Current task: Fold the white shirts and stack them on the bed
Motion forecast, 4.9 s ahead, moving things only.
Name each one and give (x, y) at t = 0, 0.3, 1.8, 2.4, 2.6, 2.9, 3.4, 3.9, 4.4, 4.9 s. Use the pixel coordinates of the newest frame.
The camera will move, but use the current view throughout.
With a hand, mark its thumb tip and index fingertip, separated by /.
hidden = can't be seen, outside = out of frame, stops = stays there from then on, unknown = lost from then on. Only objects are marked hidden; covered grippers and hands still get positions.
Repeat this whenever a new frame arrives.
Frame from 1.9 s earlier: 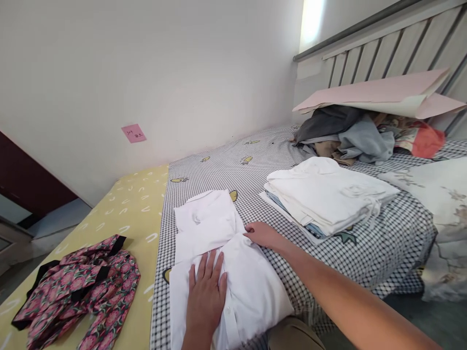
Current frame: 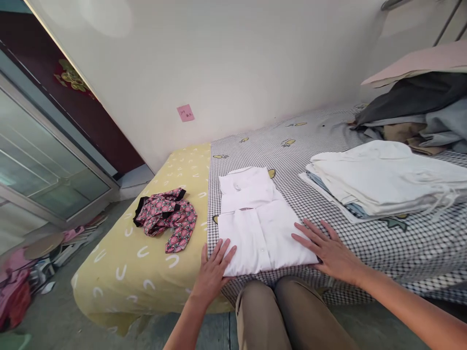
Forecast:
white button-up shirt: (259, 226) (259, 226) (268, 253) (254, 222) (256, 225) (252, 227) (254, 223) stops
left hand: (226, 270)/(234, 248) (219, 265)/(234, 245) (215, 255)/(222, 257) (219, 194)/(227, 203) (222, 194)/(228, 205) (220, 193)/(230, 203) (213, 218)/(212, 218) (215, 256)/(204, 242) (248, 214)/(248, 201) (247, 220)/(242, 210)
right hand: (304, 255)/(290, 235) (303, 253)/(287, 233) (332, 264)/(315, 256) (268, 190)/(268, 197) (271, 190)/(272, 187) (249, 191)/(245, 183) (242, 210)/(239, 203) (241, 210)/(239, 203) (242, 212)/(238, 202) (249, 213)/(244, 199)

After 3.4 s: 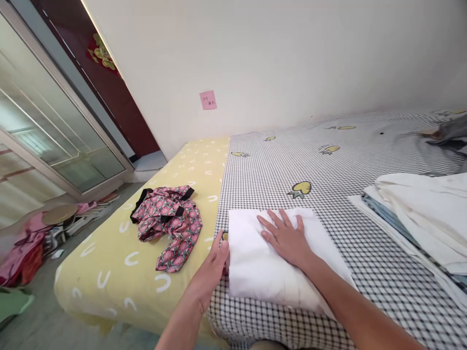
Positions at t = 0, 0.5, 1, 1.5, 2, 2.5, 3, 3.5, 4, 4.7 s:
left hand: (225, 240)/(222, 234) (219, 290)/(208, 262) (274, 244)/(274, 223) (269, 249)/(263, 231) (267, 247)/(262, 230) (268, 249)/(263, 230) (257, 256)/(256, 239) (196, 274)/(202, 252) (260, 247)/(253, 230) (258, 242)/(250, 227)
right hand: (262, 231)/(259, 218) (261, 231)/(258, 218) (262, 233)/(258, 217) (273, 238)/(267, 217) (326, 282)/(317, 257) (276, 224)/(272, 207) (281, 227)/(280, 215) (281, 227)/(279, 215) (278, 221)/(279, 210) (310, 215)/(312, 222)

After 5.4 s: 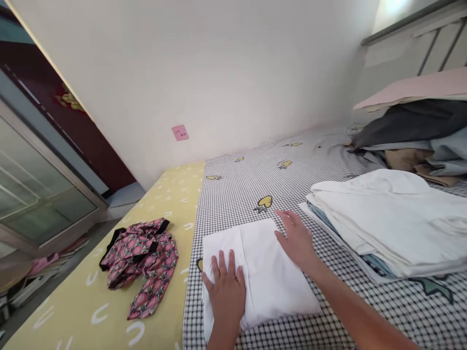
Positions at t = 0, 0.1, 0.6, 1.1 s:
left hand: (235, 269)/(231, 251) (236, 269)/(231, 251) (237, 269)/(232, 253) (189, 301)/(197, 283)
right hand: (277, 229)/(275, 212) (267, 247)/(260, 226) (267, 273)/(262, 257) (262, 283)/(256, 257)

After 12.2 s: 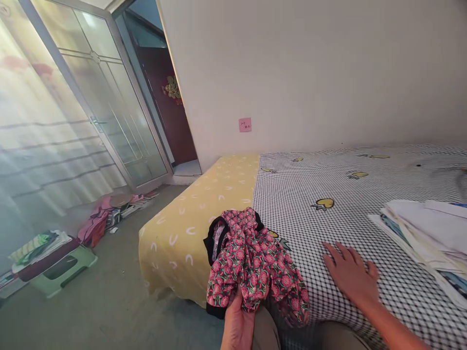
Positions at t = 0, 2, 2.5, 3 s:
pink floral shirt with black trim: (252, 264) (305, 272) (292, 246) (301, 251)
left hand: (241, 285)/(237, 273) (204, 210)/(206, 203) (236, 238)/(229, 231) (232, 249)/(227, 257)
right hand: (324, 254)/(324, 245) (444, 211)/(456, 222) (356, 255)/(351, 245) unknown

